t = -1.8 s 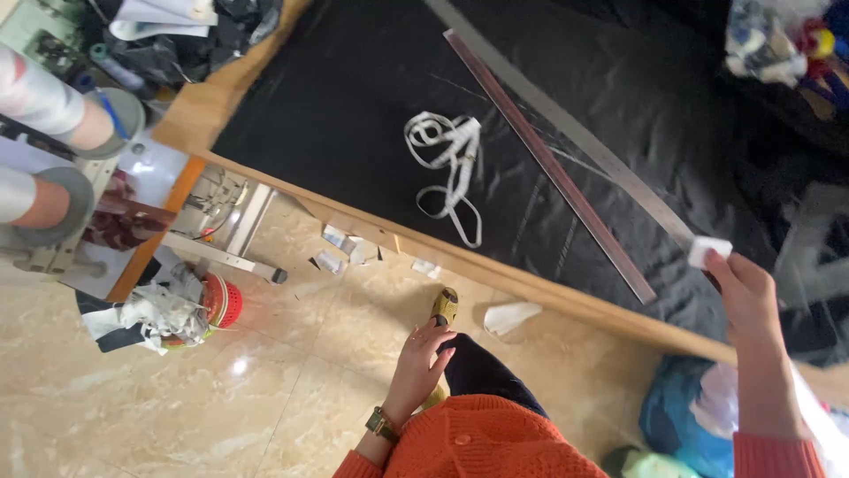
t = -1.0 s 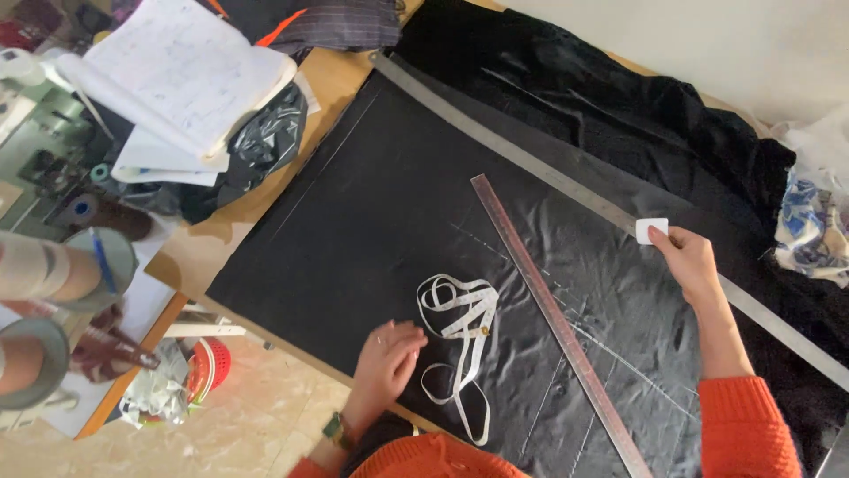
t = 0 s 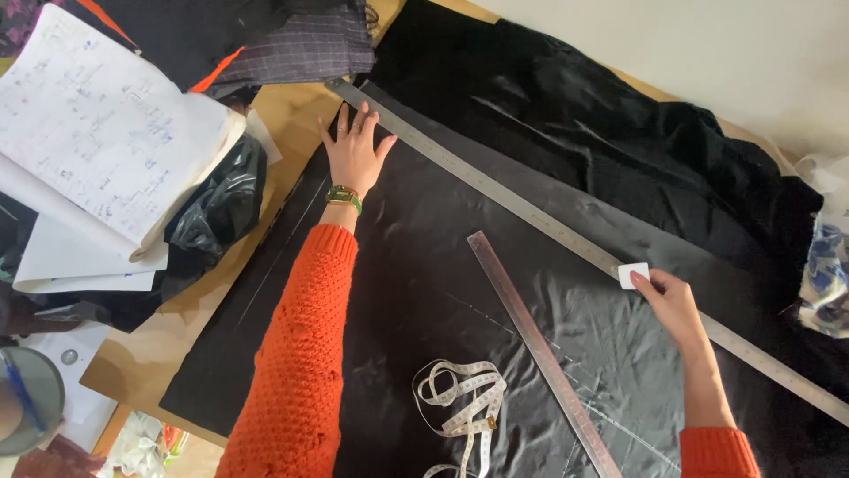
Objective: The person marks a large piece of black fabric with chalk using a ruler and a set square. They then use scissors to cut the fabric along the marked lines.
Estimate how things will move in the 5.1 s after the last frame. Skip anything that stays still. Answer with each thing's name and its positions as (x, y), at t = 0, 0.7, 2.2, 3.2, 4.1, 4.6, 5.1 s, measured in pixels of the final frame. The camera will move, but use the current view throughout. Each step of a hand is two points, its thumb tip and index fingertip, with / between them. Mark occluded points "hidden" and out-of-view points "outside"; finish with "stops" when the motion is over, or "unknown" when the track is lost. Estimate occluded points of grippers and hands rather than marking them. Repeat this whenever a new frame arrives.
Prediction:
long steel ruler: (578, 244) (573, 237) (576, 245) (580, 245) (552, 230) (604, 266) (599, 260)
white tailor's chalk: (633, 275) (835, 396) (807, 390) (388, 90) (546, 190) (499, 169) (685, 283)
left hand: (395, 135)/(375, 117) (422, 144)/(373, 103) (422, 145)/(375, 116) (421, 141)/(375, 107) (423, 143)/(381, 112) (551, 266)/(541, 220) (551, 264)/(546, 225)
right hand: (634, 276)/(635, 290) (836, 398)/(824, 410) (811, 392)/(799, 402) (390, 96)/(386, 75) (548, 191)/(540, 177) (500, 172)/(493, 158) (692, 286)/(680, 270)

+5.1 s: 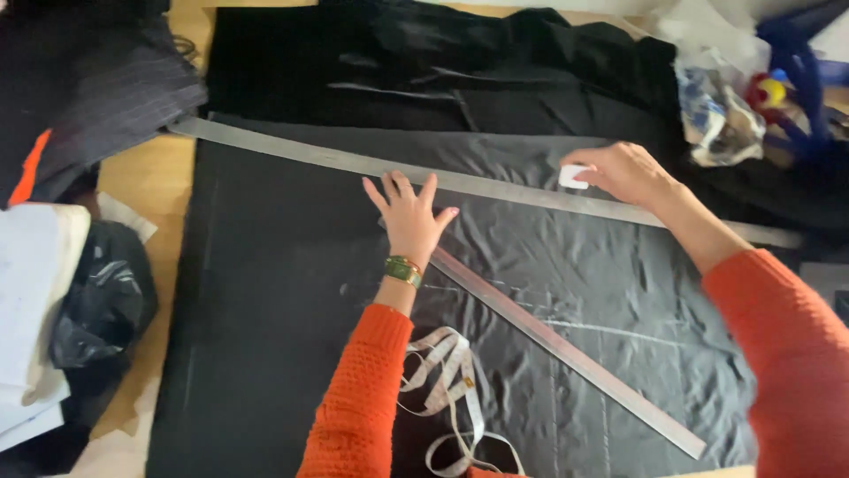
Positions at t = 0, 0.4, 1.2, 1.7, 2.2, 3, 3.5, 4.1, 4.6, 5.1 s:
long steel ruler: (491, 189) (466, 180) (462, 192) (454, 197) (456, 194) (521, 164) (673, 103) (629, 135) (597, 109) (597, 109)
white tailor's chalk: (573, 175) (512, 171) (635, 187) (617, 200) (714, 221) (696, 190) (826, 159) (762, 164) (602, 371) (601, 365)
shorter reddish ruler: (544, 337) (544, 337) (544, 337) (544, 337) (544, 337) (544, 337) (544, 337) (544, 337) (537, 321) (526, 306)
white measuring tape: (444, 388) (444, 388) (444, 388) (444, 388) (444, 388) (444, 388) (444, 388) (444, 388) (418, 400) (517, 360)
left hand: (452, 210)/(431, 177) (578, 241)/(553, 203) (640, 255)/(609, 211) (658, 259)/(639, 219) (659, 259)/(640, 220) (564, 306)/(544, 266) (565, 307)/(545, 268) (535, 329)/(502, 292) (444, 423)/(381, 408) (515, 419)/(505, 379)
right hand: (578, 175)/(565, 165) (515, 173)/(506, 160) (640, 187)/(626, 177) (622, 204)/(610, 194) (720, 223)/(723, 212) (706, 195)/(703, 194) (831, 158)/(832, 173) (769, 163)/(778, 170) (613, 374)/(615, 371) (610, 366)/(624, 374)

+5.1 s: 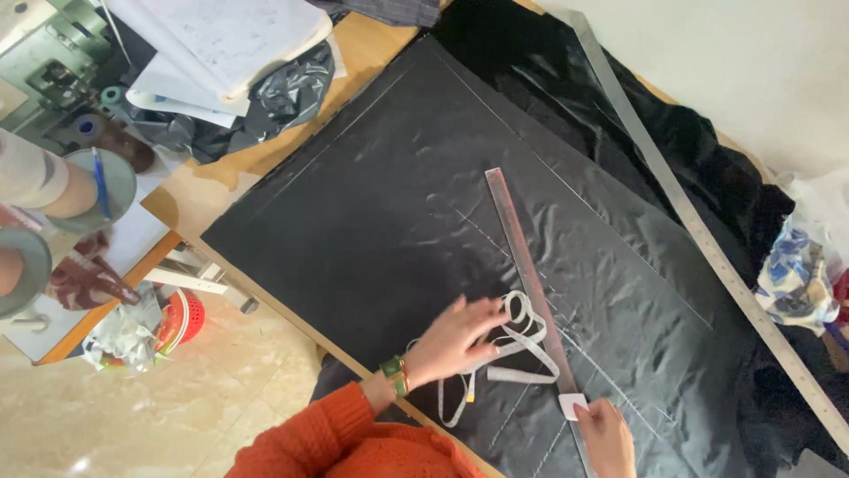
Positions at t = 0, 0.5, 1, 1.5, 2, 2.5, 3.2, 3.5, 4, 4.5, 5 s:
white tailor's chalk: (573, 405) (615, 407) (407, 213) (321, 171) (416, 105) (436, 47) (373, 96) (368, 113) (413, 69) (267, 188) (329, 266)
shorter reddish ruler: (543, 316) (559, 310) (425, 138) (375, 67) (358, 73) (355, 79) (349, 94) (354, 93) (354, 95) (357, 97) (304, 128)
white measuring tape: (511, 345) (516, 370) stops
left hand: (498, 350)/(511, 316) (319, 194)/(307, 157) (330, 153)/(345, 136) (373, 80)/(376, 101) (354, 91)/(363, 66) (354, 92)/(360, 72) (353, 103)/(358, 83) (355, 105)/(361, 81) (358, 106)/(362, 83) (359, 105)/(363, 80) (294, 163)/(301, 133)
right hand: (581, 410)/(587, 425) (617, 403)/(617, 407) (410, 222)/(415, 221) (321, 169)/(322, 181) (417, 111)/(425, 108) (437, 50)/(446, 38) (368, 105)/(377, 96) (370, 118)/(373, 105) (411, 70)/(422, 64) (272, 188)/(266, 183) (331, 269)/(329, 279)

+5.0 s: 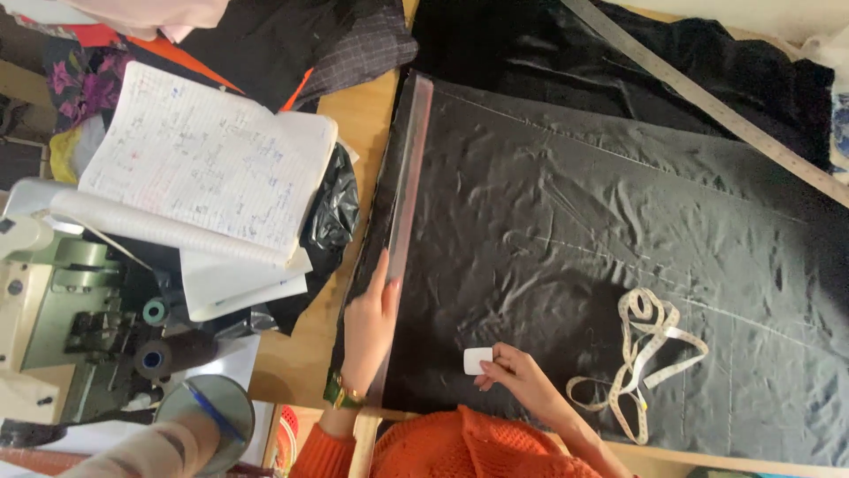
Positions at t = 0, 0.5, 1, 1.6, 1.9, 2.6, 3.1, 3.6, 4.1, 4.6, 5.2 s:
white tailor's chalk: (476, 360) (472, 400) (473, 364) (453, 109) (442, 77) (436, 79) (411, 267) (464, 394) (511, 422) (601, 398) (650, 363)
shorter reddish ruler: (398, 252) (402, 324) (407, 224) (398, 182) (395, 180) (395, 187) (397, 182) (453, 233) (546, 300) (581, 284) (596, 281)
left hand: (396, 285)/(385, 252) (394, 363)/(402, 351) (409, 236)/(404, 207) (400, 169)/(398, 134) (399, 163)/(395, 138) (398, 168)/(392, 142) (398, 173)/(394, 144) (460, 239)/(449, 207) (555, 327)/(555, 295) (666, 302)/(663, 262) (656, 316)/(633, 284)
right hand: (482, 363)/(484, 373) (480, 403)/(474, 407) (476, 362)/(471, 338) (455, 110)/(464, 97) (448, 76)/(450, 64) (443, 79)/(442, 69) (422, 263)/(407, 248) (466, 402)/(456, 401) (517, 436)/(488, 421) (623, 413)/(617, 417) (674, 380)/(664, 384)

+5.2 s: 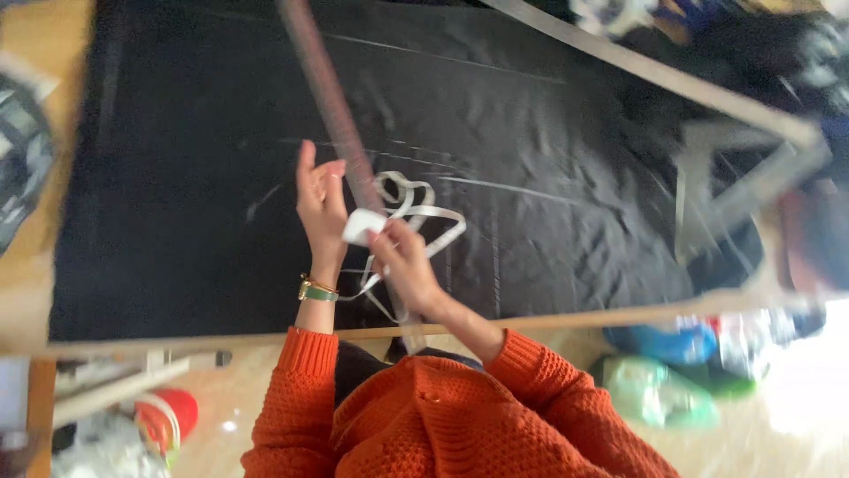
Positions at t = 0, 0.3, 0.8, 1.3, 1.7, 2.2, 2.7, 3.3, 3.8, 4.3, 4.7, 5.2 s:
white tailor's chalk: (362, 227) (365, 211) (336, 227) (284, 232) (269, 237) (359, 215) (481, 148) (488, 147) stops
shorter reddish ruler: (356, 170) (344, 145) (321, 171) (274, 171) (263, 175) (341, 139) (446, 86) stops
white measuring tape: (411, 223) (411, 223) (411, 223) (411, 223) (411, 223) (411, 223) (411, 223) (404, 209) (429, 184) (430, 177) (429, 216) (429, 216)
left hand: (334, 171)/(307, 143) (227, 253)/(177, 238) (195, 208)/(148, 193) (151, 151)/(92, 125) (132, 108)/(88, 77) (118, 111)/(74, 86) (413, 300)/(384, 231) (409, 225)/(396, 200) (472, 250)/(471, 190) (512, 218)/(498, 177) (537, 258)/(509, 220) (533, 274)/(509, 248)
right hand: (371, 234)/(370, 243) (373, 216)/(376, 224) (334, 232)/(338, 244) (277, 236)/(287, 250) (260, 239)/(271, 255) (362, 214)/(362, 225) (488, 146)/(492, 149) (639, 211)/(658, 189) (638, 339)/(655, 330) (709, 284)/(726, 269) outside (752, 0)/outside

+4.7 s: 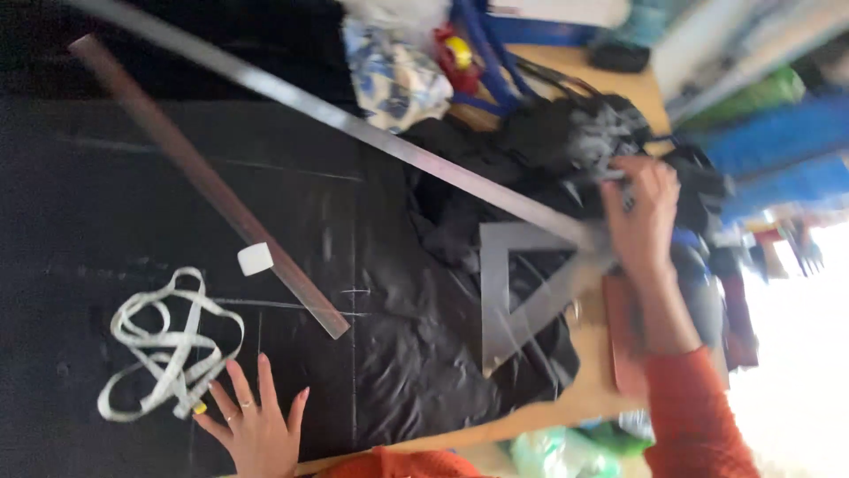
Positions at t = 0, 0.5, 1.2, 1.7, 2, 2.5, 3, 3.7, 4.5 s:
large tailor's scissors: (550, 76) (561, 79) (595, 52) (527, 156) (371, 452) outside outside outside outside
left hand: (305, 395)/(260, 358) (312, 409)/(278, 382) (315, 409)/(282, 379) (311, 422)/(291, 397) outside/(350, 430) outside outside outside/(351, 454) (329, 468)/(354, 448)
right hand: (608, 184)/(613, 166) (574, 84)/(590, 77) (617, 69)/(618, 60) (555, 191)/(560, 154) (372, 477)/(356, 467) outside outside outside outside

